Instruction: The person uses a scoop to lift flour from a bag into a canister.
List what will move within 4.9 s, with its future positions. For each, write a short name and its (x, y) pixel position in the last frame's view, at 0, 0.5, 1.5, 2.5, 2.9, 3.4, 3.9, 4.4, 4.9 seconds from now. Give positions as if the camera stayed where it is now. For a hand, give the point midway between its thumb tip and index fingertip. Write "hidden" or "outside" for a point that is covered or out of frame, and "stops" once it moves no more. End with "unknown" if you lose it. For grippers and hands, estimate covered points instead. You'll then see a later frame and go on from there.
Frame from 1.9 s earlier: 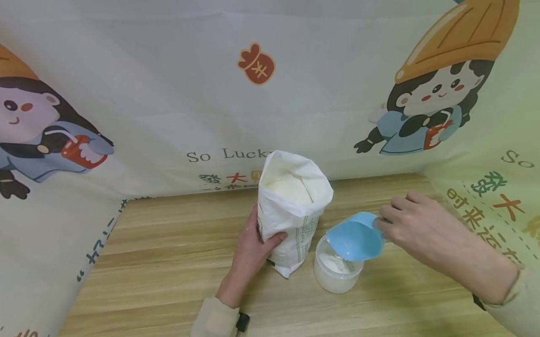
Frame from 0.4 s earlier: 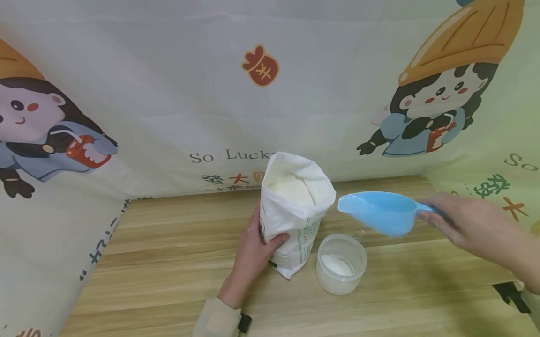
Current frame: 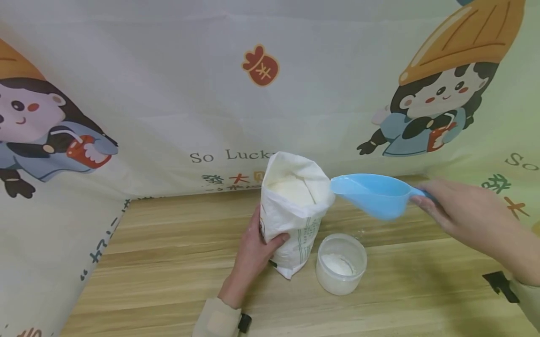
light blue plastic scoop: (381, 195) (351, 188) (325, 188) (316, 190) (311, 190) (304, 190) (299, 191) stops
right hand: (397, 198) (370, 190) (336, 181) (331, 186) (324, 187) (316, 188) (310, 189) stops

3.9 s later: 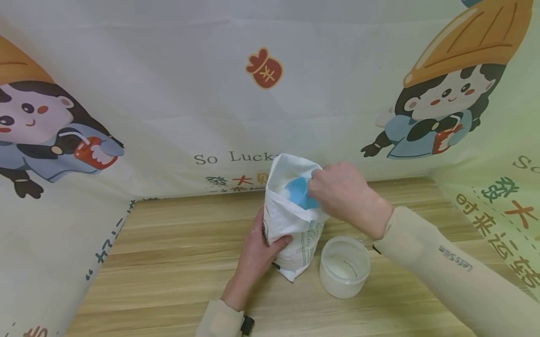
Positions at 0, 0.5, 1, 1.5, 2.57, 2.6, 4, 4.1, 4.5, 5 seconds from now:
light blue plastic scoop: (303, 193) (303, 192) (303, 193) (306, 192) (312, 186) (312, 186) (324, 180) (325, 180) (333, 182) (352, 186)
right hand: (313, 191) (306, 194) (310, 194) (315, 194) (324, 191) (324, 191) (339, 187) (340, 188) (348, 189) (368, 194)

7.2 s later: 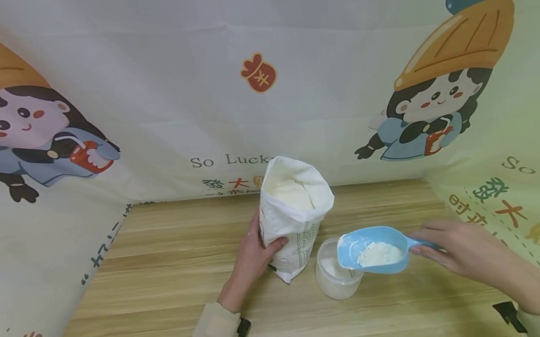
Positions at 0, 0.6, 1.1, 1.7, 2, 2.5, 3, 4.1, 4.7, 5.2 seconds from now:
light blue plastic scoop: (382, 249) (377, 248) (374, 247) (368, 247) (366, 247) (361, 249) (359, 249) (360, 246) (383, 234) (387, 205)
right hand: (391, 242) (387, 242) (384, 241) (374, 237) (370, 237) (367, 234) (368, 229) (370, 231) (396, 229) (404, 206)

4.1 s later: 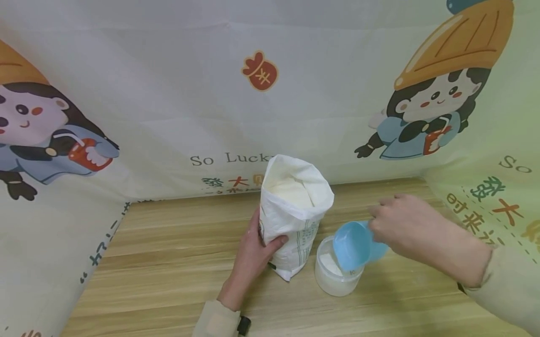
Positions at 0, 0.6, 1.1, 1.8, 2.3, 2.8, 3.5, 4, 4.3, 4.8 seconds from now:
light blue plastic scoop: (359, 244) (382, 232) (387, 204) (358, 179) (337, 176) (330, 178) (319, 188) (313, 190) (309, 190) (306, 191)
right hand: (370, 229) (395, 228) (404, 204) (376, 179) (352, 169) (341, 170) (334, 175) (326, 181) (320, 185) (320, 184)

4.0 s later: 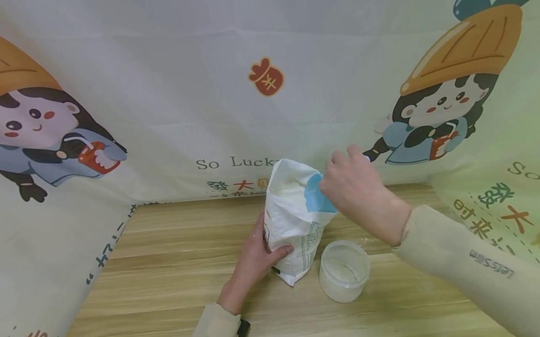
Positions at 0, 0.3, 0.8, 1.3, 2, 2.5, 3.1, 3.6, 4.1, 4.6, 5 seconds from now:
light blue plastic scoop: (318, 194) (314, 194) (311, 195) (309, 196) (305, 197) (304, 197) (303, 198) (307, 196) (311, 193) stops
right hand: (331, 186) (325, 189) (325, 189) (323, 189) (315, 196) (313, 199) (313, 201) (316, 197) (321, 194) (325, 194) (328, 194)

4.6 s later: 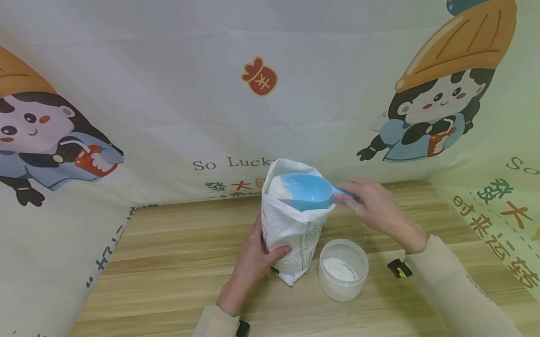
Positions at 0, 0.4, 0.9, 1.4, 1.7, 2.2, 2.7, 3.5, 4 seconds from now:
light blue plastic scoop: (310, 191) (312, 190) (317, 189) (330, 184) (339, 184) (353, 188) (376, 197) (397, 226) (389, 240)
right hand: (322, 193) (325, 194) (331, 190) (344, 187) (352, 187) (366, 192) (387, 200) (408, 226) (401, 235)

